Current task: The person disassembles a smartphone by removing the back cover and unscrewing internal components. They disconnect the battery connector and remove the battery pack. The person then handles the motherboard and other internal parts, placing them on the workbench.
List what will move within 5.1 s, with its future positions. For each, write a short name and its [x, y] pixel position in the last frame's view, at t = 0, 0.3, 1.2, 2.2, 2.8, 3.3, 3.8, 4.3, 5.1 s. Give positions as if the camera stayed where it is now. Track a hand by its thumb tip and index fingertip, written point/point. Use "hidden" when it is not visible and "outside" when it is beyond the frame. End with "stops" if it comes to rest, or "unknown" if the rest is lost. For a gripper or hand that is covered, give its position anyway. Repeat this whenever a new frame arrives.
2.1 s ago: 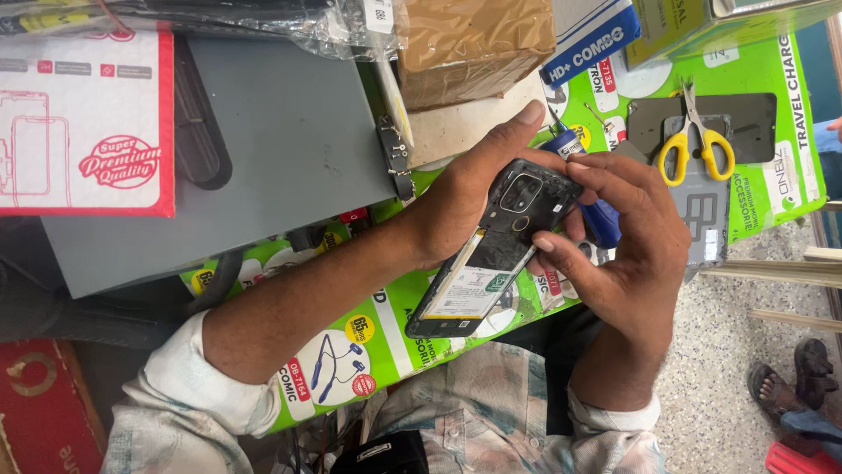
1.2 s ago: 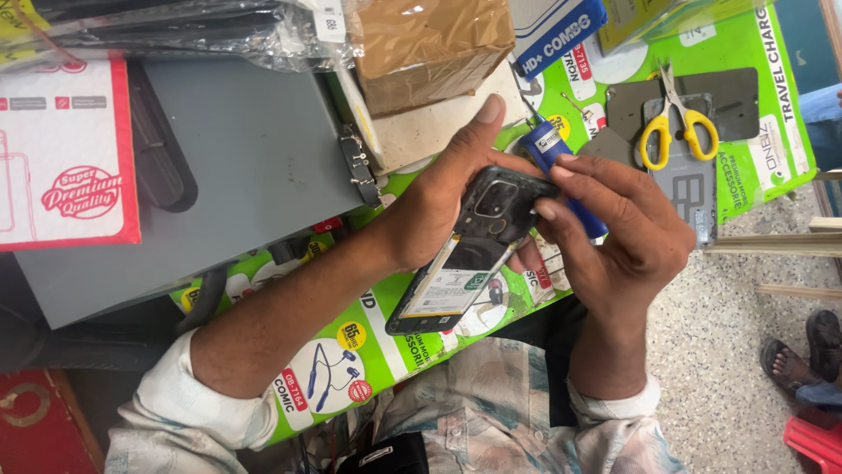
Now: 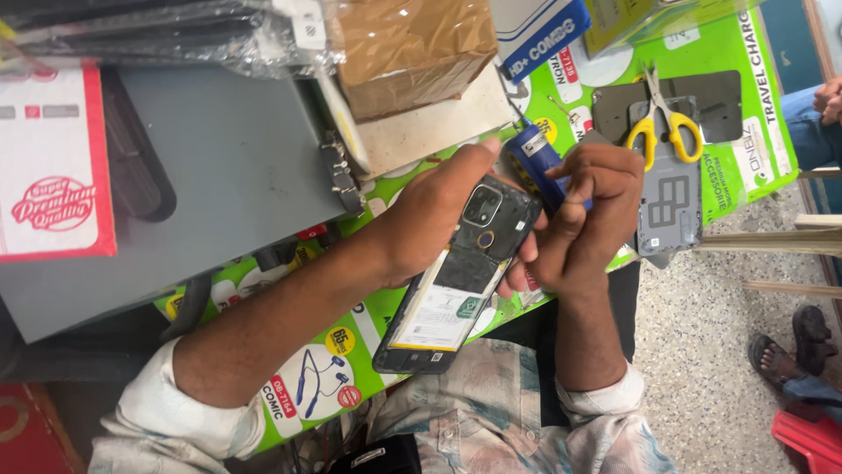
dark smartphone with exposed battery: [458, 276] [461, 279] [470, 296] [467, 307] [466, 207] [485, 218] [482, 203] [490, 189] [496, 175]
blue and yellow electric tool: [546, 174] [546, 174] [546, 174] [546, 174] [539, 178] [649, 151] [573, 153] [615, 155] [615, 155]
left hand: [489, 142]/[527, 223] [502, 153]/[546, 244] [532, 191]/[527, 264] [507, 178]/[551, 260] [394, 116]/[487, 115] [393, 120]/[506, 129] [415, 97]/[452, 96] [561, 213]/[395, 100] [574, 242]/[388, 156]
right hand: [574, 198]/[574, 189] [616, 202]/[585, 207] [527, 240]/[536, 211] [550, 239]/[538, 215] [531, 185]/[541, 137] [612, 148]/[639, 132] [574, 243]/[581, 181] [575, 261]/[588, 216] [555, 242]/[574, 197]

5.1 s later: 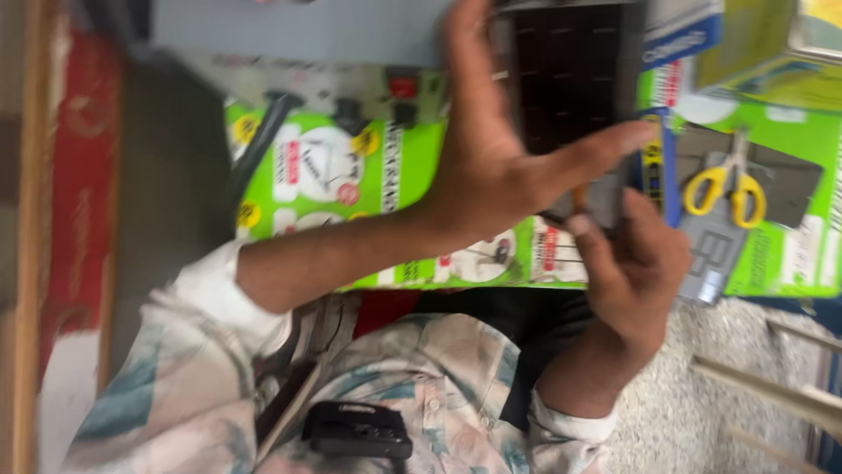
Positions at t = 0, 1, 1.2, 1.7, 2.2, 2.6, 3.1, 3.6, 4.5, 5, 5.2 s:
dark smartphone with exposed battery: [572, 112] [657, 163] [641, 156] [643, 172] [643, 172] [643, 172] [643, 172] [643, 172] [643, 172] [633, 155] [638, 163]
black hot air gun with hose: hidden hidden hidden hidden [457, 315] [520, 336] [97, 131] [71, 42] [42, 27] [6, 16] [59, 72]
left hand: [633, 151]/[529, 0] [303, 271]/[313, 268] [307, 262]/[312, 263] [304, 324]/[302, 319] [230, 372]/[259, 348] [278, 344]/[298, 344] [255, 370]/[282, 338] [238, 280]/[230, 282] [162, 81]/[57, 65] [114, 69]/[121, 77] [194, 148]/[20, 112]
right hand: [580, 225]/[614, 190] [672, 199]/[685, 180] [662, 193]/[682, 175] [431, 368]/[420, 357] [380, 332]/[375, 308] [441, 375]/[433, 348] [227, 258]/[242, 264] [113, 175]/[113, 160] [455, 275]/[441, 252] [615, 187]/[682, 176] [622, 195]/[689, 192]

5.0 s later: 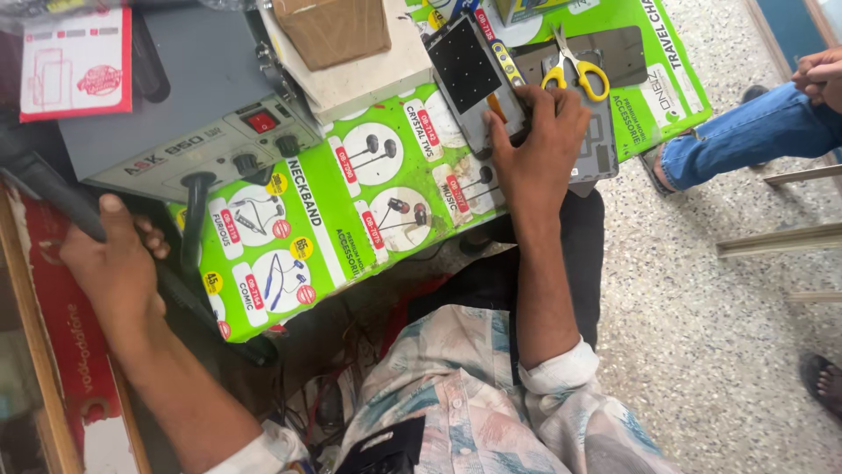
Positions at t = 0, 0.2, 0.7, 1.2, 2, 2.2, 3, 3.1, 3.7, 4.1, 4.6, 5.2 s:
dark smartphone with exposed battery: [475, 82] [481, 85] [472, 76] [492, 4] [483, 48] [484, 51] [489, 61] [490, 59] [528, 77] [532, 87] [499, 74] [466, 23]
black hot air gun with hose: [39, 178] [62, 178] [62, 178] [62, 178] hidden hidden hidden hidden hidden hidden hidden hidden
left hand: [116, 195]/[125, 202] [175, 219]/[63, 231] [489, 162]/[448, 111] [531, 15]/outside [519, 45]/[484, 11] [520, 52]/[485, 16] [526, 72]/[478, 14] [524, 71]/[478, 13] [542, 104]/[567, 76] [539, 113]/[566, 83] [491, 87]/[484, 12] [489, 44]/outside
right hand: [484, 112]/[520, 77] [493, 115]/[531, 86] [493, 127]/[556, 91] [520, 120]/[531, 91] [508, 129]/[515, 111] [510, 132]/[515, 116] [511, 147]/[513, 133] [510, 147]/[513, 135] [574, 118]/[616, 79] [585, 137]/[600, 128] [514, 151]/[544, 148] [493, 124]/[488, 115]

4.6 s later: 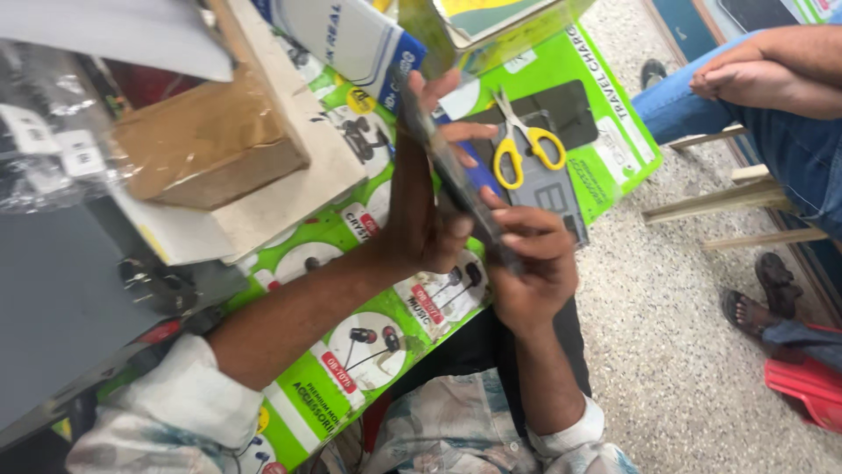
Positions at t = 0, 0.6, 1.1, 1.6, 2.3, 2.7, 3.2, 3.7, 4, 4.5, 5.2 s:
dark smartphone with exposed battery: [454, 175] [397, 115] [353, 116] [375, 101] [329, 118] [360, 145] [368, 162] [368, 170] [371, 179] [400, 188] [515, 242]
thin black sheet with gold lettering: [499, 229] [499, 229] [499, 229] [486, 244] [629, 178] [702, 405] outside [670, 466] [620, 451] [570, 293] [627, 344]
left hand: [460, 223]/[412, 94] [434, 148]/[332, 48] [384, 136]/[319, 47] [399, 100]/[344, 47] [326, 83]/[316, 59] [401, 143]/[351, 127] [423, 170]/[358, 120] [464, 186]/[368, 147] [496, 209]/[372, 142] [517, 237]/[390, 159] [565, 271]/[475, 203]
right hand: [485, 241]/[522, 239] [457, 227]/[445, 208] [442, 276]/[460, 221] [511, 302]/[484, 271] [595, 232]/[594, 203] [566, 331]/[622, 322] [538, 330]/[603, 343] [543, 286]/[575, 292] [530, 282]/[567, 281] [526, 259]/[559, 258] [629, 311]/[703, 334]

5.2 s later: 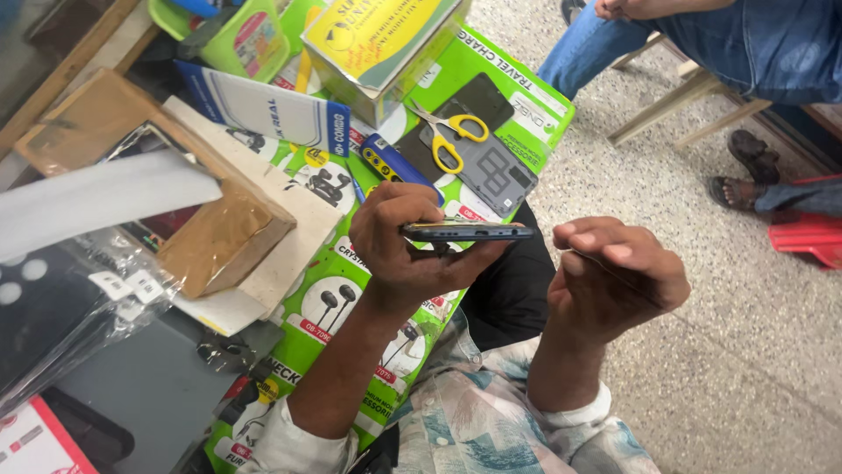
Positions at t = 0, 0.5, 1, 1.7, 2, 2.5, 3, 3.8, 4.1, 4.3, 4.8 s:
dark smartphone with exposed battery: [466, 233] [488, 198] [509, 209] [386, 171] [376, 179] [367, 187] [360, 224] [362, 226] [368, 226] [371, 234] [376, 228]
thin black sheet with gold lettering: [618, 274] [705, 343] [737, 291] [657, 353] [656, 324] [645, 344] [627, 348] [547, 345] [540, 342] [530, 347] [543, 357]
left hand: [508, 240]/[430, 218] [519, 243]/[461, 160] [506, 214]/[439, 131] [440, 171]/[372, 137] [444, 186]/[355, 148] [459, 195]/[325, 160] [460, 204]/[335, 195] [456, 197]/[366, 210] [445, 200]/[374, 209] [447, 213]/[373, 213] [443, 204]/[373, 204]
right hand: [564, 251]/[615, 250] [588, 238]/[607, 226] [571, 200]/[586, 195] [529, 257]/[556, 250] [506, 256]/[541, 250] [499, 246]/[528, 242] [491, 225]/[517, 229] [492, 216]/[500, 215] [488, 216]/[499, 219] [493, 223]/[502, 224] [502, 220]/[516, 226]

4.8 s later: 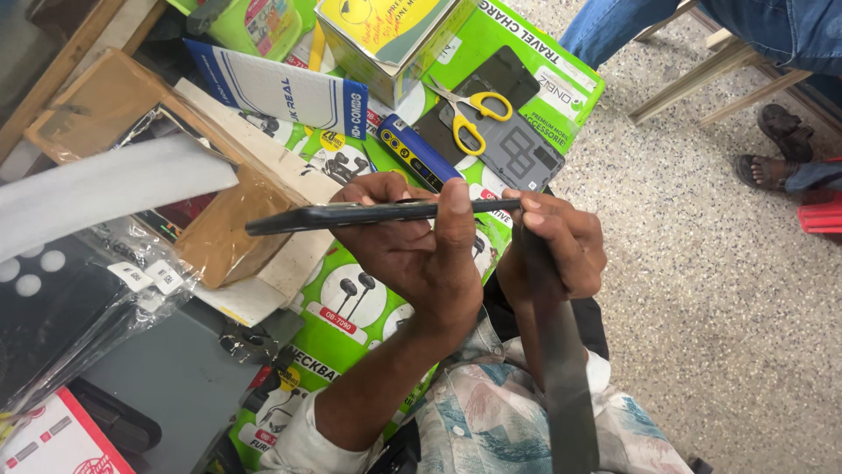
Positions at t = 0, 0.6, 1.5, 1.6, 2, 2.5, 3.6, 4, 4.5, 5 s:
dark smartphone with exposed battery: [385, 215] [384, 214] [391, 182] [385, 173] [387, 190] [378, 175] [433, 164] [417, 172] [384, 141] [375, 150]
thin black sheet with gold lettering: [559, 349] [541, 320] [538, 301] [533, 301] [555, 318] [519, 313] [471, 327] [503, 307] [598, 127] [469, 139]
left hand: [457, 189]/[383, 189] [468, 184]/[382, 186] [471, 174]/[390, 154] [465, 167]/[389, 148] [418, 171]/[388, 165] [397, 160]/[375, 148] [501, 187]/[431, 138] [444, 171]/[391, 131] [348, 128]/[380, 123] [343, 137]/[356, 121]
right hand: [518, 206]/[533, 213] [498, 210]/[509, 195] [506, 205]/[509, 183] [503, 202]/[507, 181] [500, 196]/[516, 192] [489, 201]/[503, 196] [512, 223]/[532, 221] [476, 199]/[498, 202] [484, 145]/[525, 134] [515, 146]/[509, 141]

